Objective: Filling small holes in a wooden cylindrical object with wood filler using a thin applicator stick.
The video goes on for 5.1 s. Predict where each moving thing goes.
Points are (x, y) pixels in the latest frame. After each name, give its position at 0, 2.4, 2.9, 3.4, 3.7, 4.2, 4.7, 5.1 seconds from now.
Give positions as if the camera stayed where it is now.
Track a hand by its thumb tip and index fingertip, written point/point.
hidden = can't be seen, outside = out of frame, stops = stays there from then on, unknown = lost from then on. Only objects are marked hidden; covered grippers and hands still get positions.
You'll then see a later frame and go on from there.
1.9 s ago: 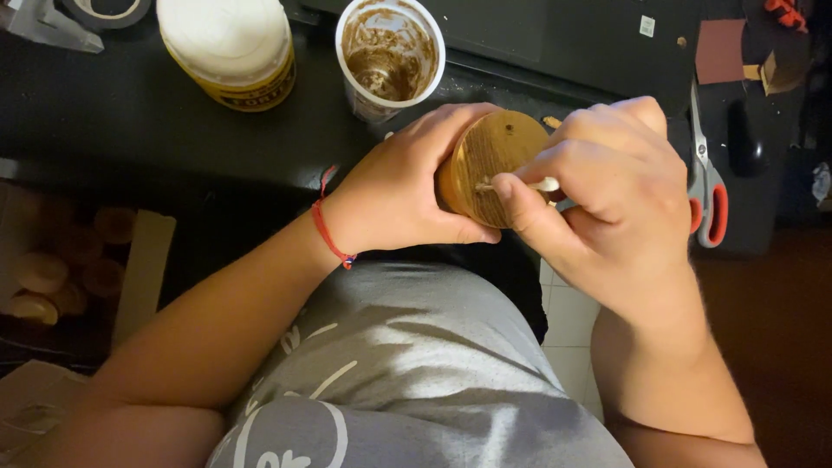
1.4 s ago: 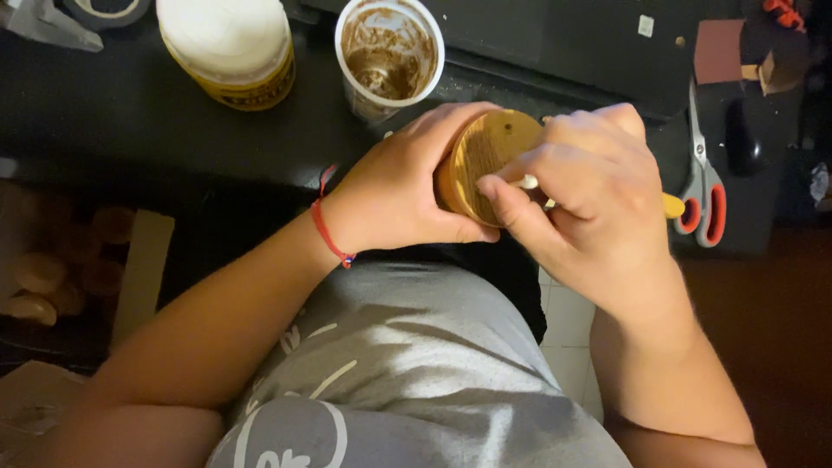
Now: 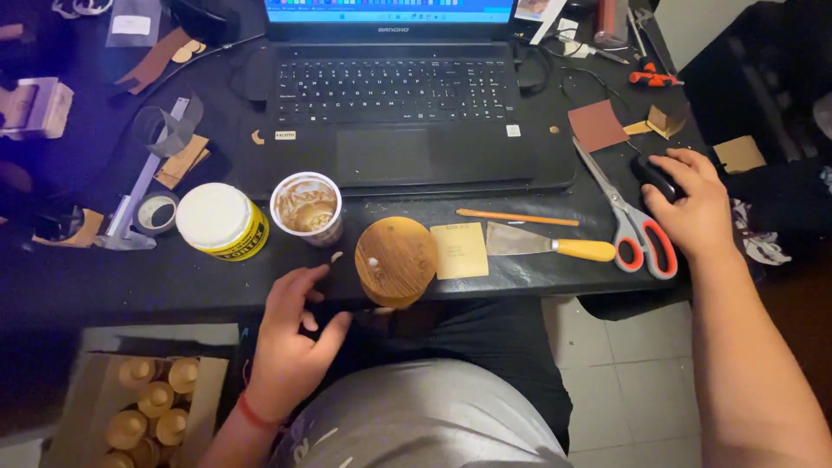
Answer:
round wooden cylinder: (397, 261) (397, 261) (397, 261) (397, 261) (397, 261) (379, 254) (404, 247) (403, 248)
thin cotton swab applicator: (374, 266) (374, 266) (374, 266) (374, 266) (374, 266) (369, 254) (395, 241) (391, 252)
left hand: (341, 316)/(326, 270) (60, 256)/(103, 233) outside outside outside/(161, 393) (399, 306)/(372, 213) (406, 300)/(379, 217) (407, 301)/(381, 218)
right hand: (650, 190)/(651, 161) (648, 183)/(672, 136) unknown

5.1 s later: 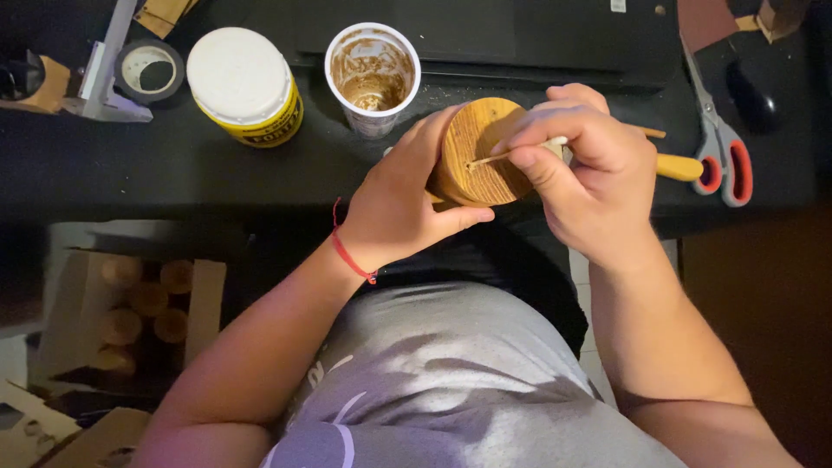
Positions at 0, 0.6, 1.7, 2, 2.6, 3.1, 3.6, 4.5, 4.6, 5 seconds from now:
thin cotton swab applicator: (517, 152) (507, 155) (504, 160) (509, 168) (504, 163) (501, 164) (508, 159) (500, 163) (496, 163) (504, 154)
right hand: (512, 147)/(520, 152) (501, 147)/(508, 153) (502, 152)/(505, 161) (507, 160)/(516, 167) (502, 158)/(508, 163) (493, 159)/(501, 166) (504, 153)/(507, 157) (499, 156)/(505, 159) (496, 157)/(501, 160) (504, 150)/(508, 150)

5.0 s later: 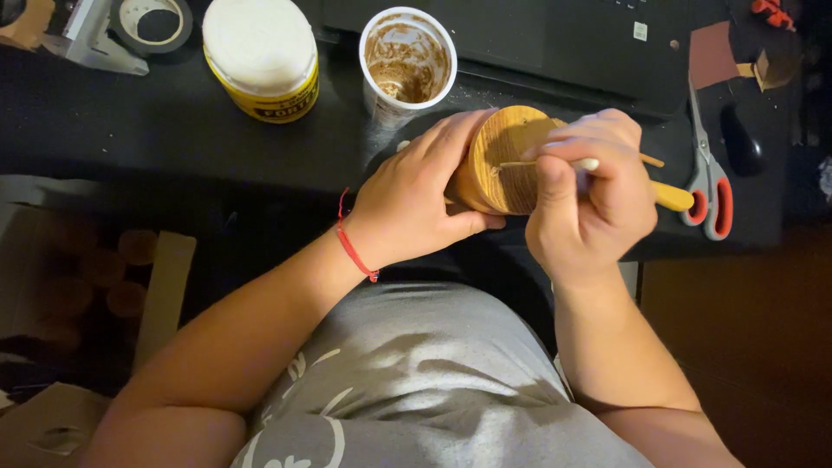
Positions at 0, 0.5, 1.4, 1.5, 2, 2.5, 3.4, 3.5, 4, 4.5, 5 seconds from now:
right hand: (551, 160)/(548, 161) (529, 164)/(525, 167) (542, 159)/(540, 166) (532, 158)/(529, 164) (558, 155)/(552, 162) (558, 155)/(556, 162) (547, 163)/(552, 172) (547, 168)/(550, 175) (540, 159)/(542, 168) (547, 159)/(550, 171) (545, 163)/(548, 175)

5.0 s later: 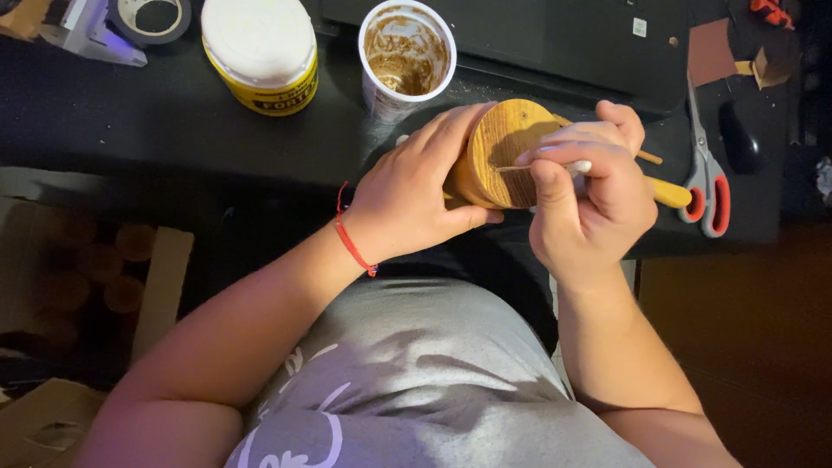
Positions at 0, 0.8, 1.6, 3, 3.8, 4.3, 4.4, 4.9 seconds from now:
thin cotton swab applicator: (542, 168) (537, 159) (545, 157) (527, 191) (518, 193) (595, 199) (589, 202) (602, 182)
left hand: (498, 222)/(490, 107) (497, 222)/(491, 107) (498, 222)/(492, 107) (498, 219)/(487, 107) (499, 217)/(485, 106) (512, 229)/(506, 98) (516, 228)/(510, 96) (511, 222)/(504, 103)
right hand: (544, 156)/(547, 168) (536, 148)/(541, 160) (544, 145)/(549, 156) (546, 199)/(549, 214) (530, 201)/(540, 220) (600, 193)/(600, 204) (590, 194)/(592, 207) (596, 175)/(589, 176)

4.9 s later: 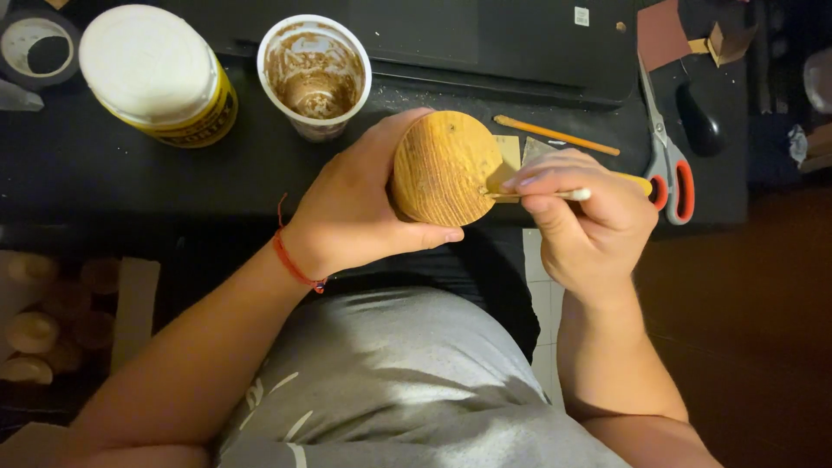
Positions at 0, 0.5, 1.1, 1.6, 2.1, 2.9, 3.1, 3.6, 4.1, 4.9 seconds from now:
thin cotton swab applicator: (536, 195) (532, 179) (537, 175) (535, 181) (524, 178) stops
right hand: (528, 190)/(524, 189) (525, 167)/(518, 174) (526, 171)/(519, 176) (520, 177)/(515, 180) (510, 177)/(505, 180) (509, 175)/(503, 178) (523, 166)/(514, 171) (511, 178)/(506, 181) (518, 163)/(508, 177) (512, 171)/(508, 180)

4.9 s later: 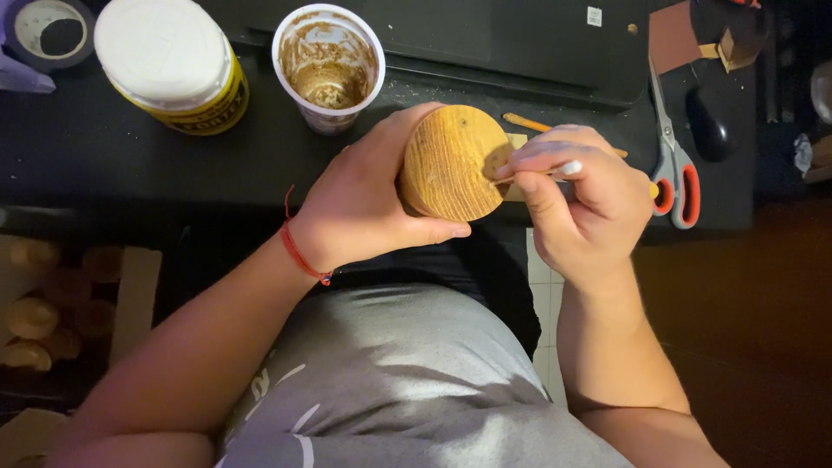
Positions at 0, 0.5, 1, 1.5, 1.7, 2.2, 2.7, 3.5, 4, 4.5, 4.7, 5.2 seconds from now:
thin cotton swab applicator: (537, 174) (538, 176) (519, 107) (512, 128) (515, 141) (512, 162) (509, 179) hidden hidden hidden hidden hidden
white plastic cup of wood filler: (328, 66) (328, 66) (328, 66) (328, 66) (328, 66) (328, 66) (328, 66) (339, 153) (333, 173) (331, 170) (332, 170) (335, 181)
orange wooden stirring stick: (560, 134) (560, 134) (560, 134) (560, 134) (560, 134) (560, 134) (573, 137) (418, 316) (324, 321) (309, 311) (317, 323) (334, 355)
left hand: (464, 235)/(442, 111) (463, 236)/(441, 109) (462, 238)/(443, 113) (460, 238)/(443, 115) (463, 236)/(443, 114) (455, 234)/(435, 109) (346, 163)/(258, 70) (355, 142)/(285, 104) (366, 172)/(292, 122) (349, 150)/(288, 118) (362, 158)/(291, 119) (368, 168)/(296, 125)
right hand: (521, 168)/(517, 177) (523, 169)/(521, 179) (512, 97)/(506, 105) (501, 115)/(507, 130) (522, 113)/(529, 152) (504, 172)/(507, 178) (578, 151)/(581, 133) (555, 239)/(500, 212) (415, 221)/(433, 219) (399, 224)/(428, 233) (392, 240)/(400, 224) (411, 263)/(393, 238)

